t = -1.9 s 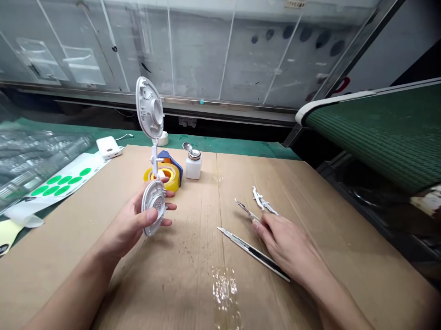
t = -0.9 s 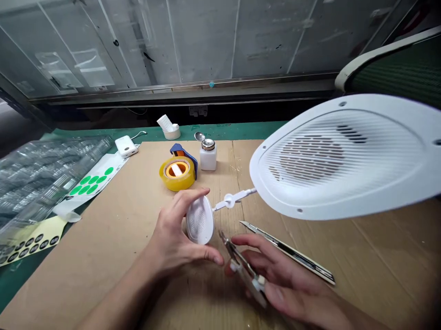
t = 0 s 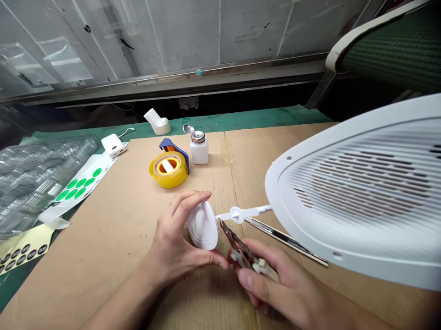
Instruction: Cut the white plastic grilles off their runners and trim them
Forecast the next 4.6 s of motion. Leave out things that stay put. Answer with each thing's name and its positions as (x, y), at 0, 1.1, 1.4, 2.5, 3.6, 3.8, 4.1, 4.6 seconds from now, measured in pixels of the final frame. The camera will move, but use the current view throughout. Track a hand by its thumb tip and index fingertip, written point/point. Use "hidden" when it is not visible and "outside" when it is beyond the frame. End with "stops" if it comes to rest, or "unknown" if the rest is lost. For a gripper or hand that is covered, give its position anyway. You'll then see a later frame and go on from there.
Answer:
white oval plastic grille: (203, 225) (206, 230) (206, 230) (196, 229) (158, 215) stops
white oval plastic grille: (365, 188) (377, 220) (376, 219) (278, 183) (269, 201) (259, 191) (256, 190) (215, 162)
white plastic runner: (238, 214) (247, 225) (248, 224) (233, 205) (255, 222) (255, 222) (255, 222) (251, 149)
cream-handled cutting pliers: (247, 255) (246, 259) (246, 259) (233, 246) (242, 266) (243, 266) (246, 267) (250, 269)
left hand: (230, 268)/(209, 194) (234, 270)/(216, 200) (235, 267)/(216, 200) (223, 266)/(210, 201) (252, 188)/(283, 204) (239, 185)/(264, 190) (235, 171)/(271, 178) (219, 181)/(219, 149)
right hand: (237, 269)/(222, 256) (238, 272)/(232, 268) (236, 273)/(229, 268) (227, 250)/(229, 263) outside/(215, 321) unknown

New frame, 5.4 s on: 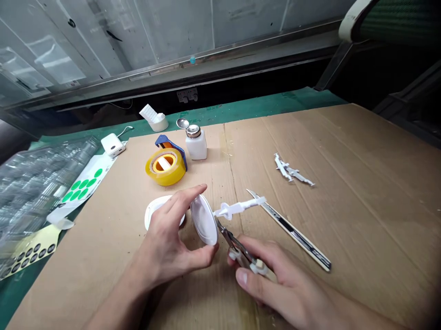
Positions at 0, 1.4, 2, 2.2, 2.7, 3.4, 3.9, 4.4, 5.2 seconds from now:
white oval plastic grille: (158, 212) (158, 212) (158, 212) (158, 212) (158, 212) (158, 212) (158, 212) (170, 214) (197, 245)
white oval plastic grille: (204, 220) (204, 224) (198, 228) (198, 228) (196, 225) (123, 198) (161, 216) (153, 216) hidden
white plastic runner: (236, 208) (240, 212) (234, 200) (234, 199) (225, 221) (225, 221) hidden hidden hidden
cream-handled cutting pliers: (241, 253) (244, 252) (239, 249) (239, 247) (260, 227) (278, 189) (283, 190) stops
slim utility knife: (291, 231) (291, 231) (291, 231) (291, 231) (291, 231) (291, 231) (291, 231) (285, 232) (273, 208)
left hand: (205, 240)/(206, 188) (204, 240)/(210, 190) (204, 243)/(207, 196) (203, 244)/(206, 197) (203, 243)/(201, 194) (133, 201)/(144, 173) (167, 235)/(170, 198) (168, 234)/(172, 193) (187, 205)/(233, 219)
right hand: (239, 268)/(233, 273) (231, 258)/(235, 273) (222, 256)/(233, 267) (219, 257)/(232, 267) (245, 239)/(246, 243) (275, 196)/(273, 185) (240, 209)/(235, 211) (268, 206)/(264, 202) (274, 213)/(259, 208)

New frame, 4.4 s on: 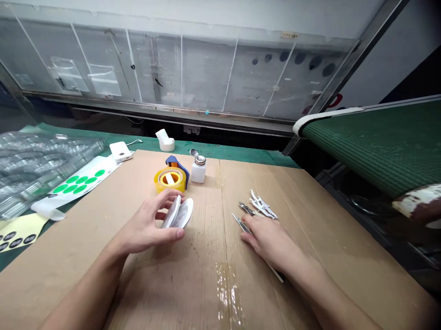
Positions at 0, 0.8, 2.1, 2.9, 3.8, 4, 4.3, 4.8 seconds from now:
white oval plastic grille: (185, 214) (201, 242) (207, 271) (207, 275) (178, 231) (164, 234) stops
white oval plastic grille: (172, 214) hidden hidden hidden (168, 230) (179, 243) (202, 271) (205, 288)
slim utility knife: (258, 246) (254, 217) (254, 238) (252, 236) (255, 222) (257, 222) (256, 233) (252, 244)
left hand: (182, 229)/(185, 201) (197, 211)/(226, 228) (213, 235)/(236, 277) (211, 235)/(239, 282) (172, 240)/(174, 210) unknown
right hand: (247, 228)/(245, 225) (253, 228)/(244, 224) (238, 253)/(238, 256) (236, 252)/(237, 252) (242, 231)/(238, 225) (243, 234)/(239, 229) (240, 253)/(239, 248) (234, 264)/(242, 269)

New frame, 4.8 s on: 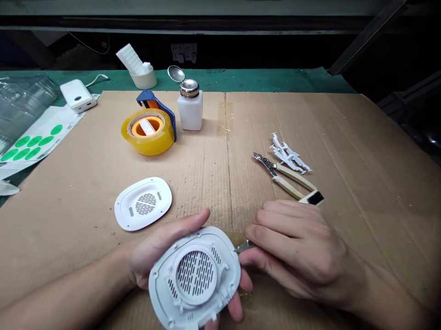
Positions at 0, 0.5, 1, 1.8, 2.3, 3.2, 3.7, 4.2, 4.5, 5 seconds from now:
white oval plastic grille: (195, 277) (194, 279) (192, 282) (192, 283) (194, 282) (195, 289) (196, 296) (193, 294) (194, 298) (196, 293)
slim utility knife: (276, 225) (274, 226) (271, 226) (265, 226) (249, 230) (261, 233) (256, 232) (254, 238) (254, 197) (249, 210)
left hand: (204, 206)/(250, 291) (208, 212)/(246, 294) (208, 219)/(246, 297) (210, 218)/(245, 300) (211, 216)/(245, 302) (212, 225)/(244, 325) (212, 223)/outside (209, 226)/outside (207, 228)/outside (201, 230)/(255, 328)
right hand: (240, 250)/(251, 247) (237, 247)/(256, 252) (235, 248)/(254, 256) (232, 247)/(248, 254) (232, 253)/(236, 232) (230, 265)/(251, 240) (226, 260)/(244, 241) (235, 308)/(245, 244) (244, 207)/(241, 189) (248, 203)/(246, 208)

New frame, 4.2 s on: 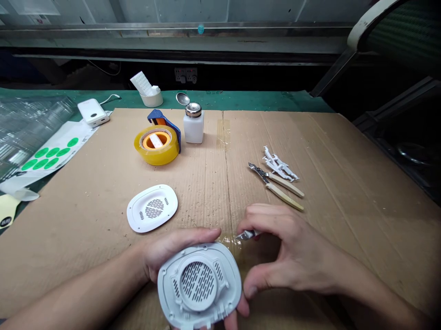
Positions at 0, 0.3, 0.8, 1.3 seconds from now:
white oval plastic grille: (199, 285) (200, 288) (201, 283) (182, 316)
slim utility knife: (249, 235) (249, 201) (245, 211) (244, 211)
left hand: (211, 227)/(237, 321) (210, 227)/(248, 329) (205, 228)/(253, 315) outside
right hand: (235, 293)/(243, 240) (242, 210)/(238, 194) (244, 206)/(243, 210) (244, 208)/(240, 210)

